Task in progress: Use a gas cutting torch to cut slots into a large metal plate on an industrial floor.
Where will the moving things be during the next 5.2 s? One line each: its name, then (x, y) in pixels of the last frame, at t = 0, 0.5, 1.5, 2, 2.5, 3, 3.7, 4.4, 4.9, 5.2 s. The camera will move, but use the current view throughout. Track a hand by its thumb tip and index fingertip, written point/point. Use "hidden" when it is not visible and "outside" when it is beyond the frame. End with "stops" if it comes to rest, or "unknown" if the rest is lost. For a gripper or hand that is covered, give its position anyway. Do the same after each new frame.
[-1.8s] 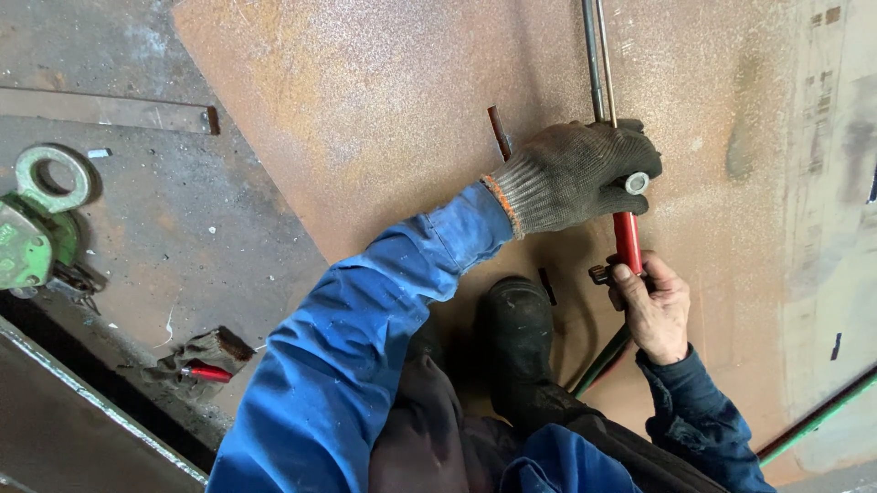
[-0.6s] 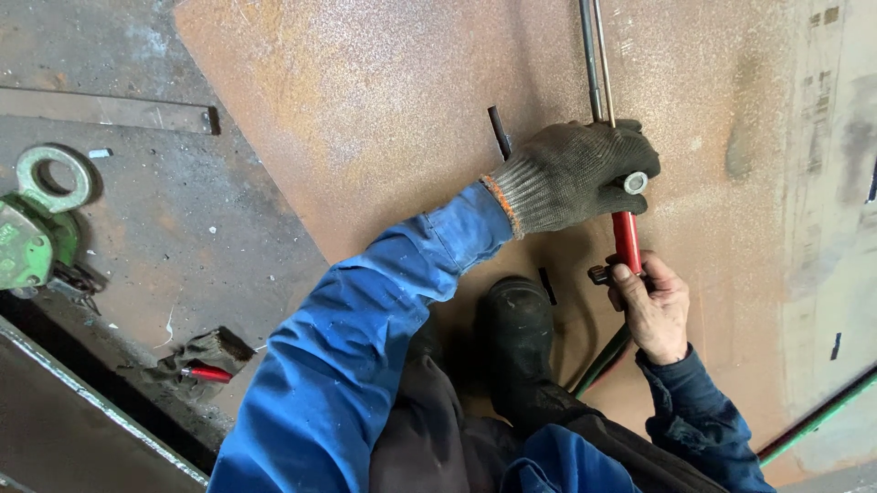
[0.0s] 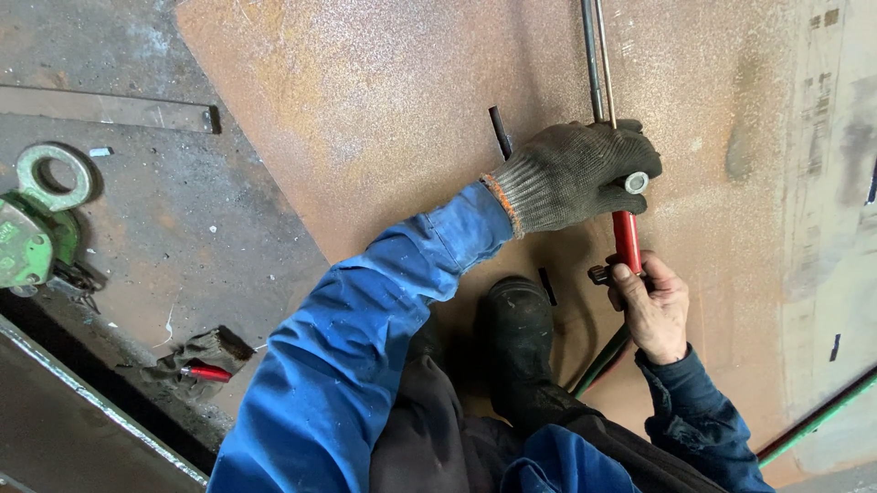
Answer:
left hand: (641, 206)/(652, 167) (638, 205)/(655, 166) (640, 208)/(651, 168) (640, 208)/(648, 169) (640, 209)/(642, 172) (636, 211)/(640, 173) (636, 205)/(637, 173) stops

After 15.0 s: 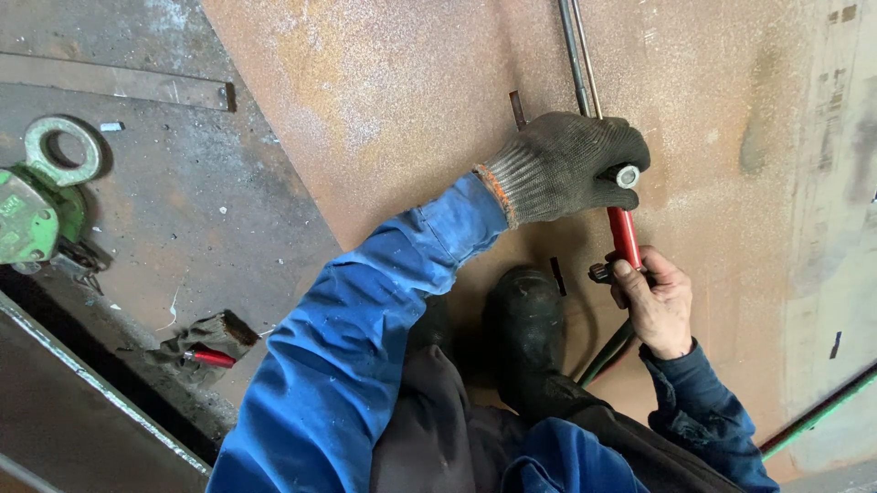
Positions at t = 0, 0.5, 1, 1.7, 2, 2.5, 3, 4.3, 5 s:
gas cutting torch with red handle: (615, 185) (616, 186) (606, 191) (600, 188) stops
left hand: (632, 203)/(636, 163) (634, 199)/(637, 162) (622, 205)/(626, 170) (612, 202)/(629, 165) (614, 202)/(632, 165) (621, 203)/(629, 170) (620, 205)/(626, 170) (615, 210)/(619, 173) (613, 209)/(617, 173)
right hand: (620, 265)/(613, 261) (620, 265)/(612, 260) (604, 263)/(600, 259) stops

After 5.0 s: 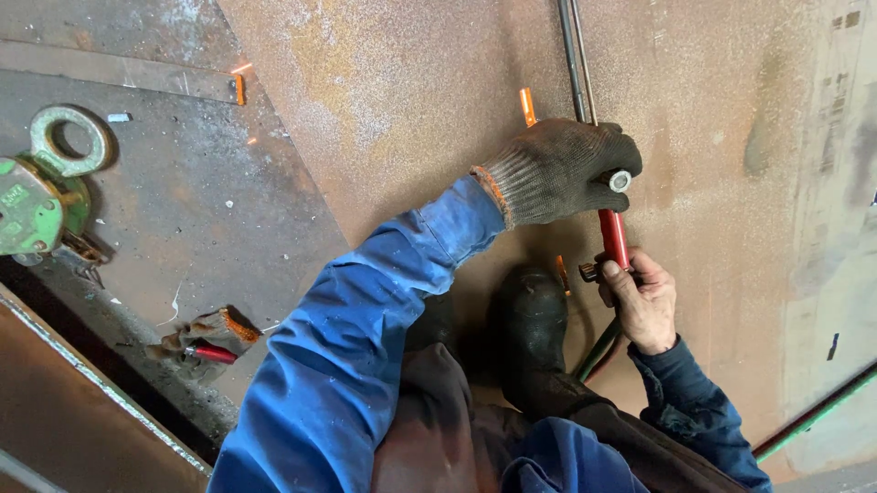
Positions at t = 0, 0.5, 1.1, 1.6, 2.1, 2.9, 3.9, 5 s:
left hand: (624, 206)/(628, 170) (621, 205)/(626, 170) (619, 202)/(623, 170) (618, 203)/(623, 169) (615, 206)/(622, 170) (610, 206)/(614, 171) stops

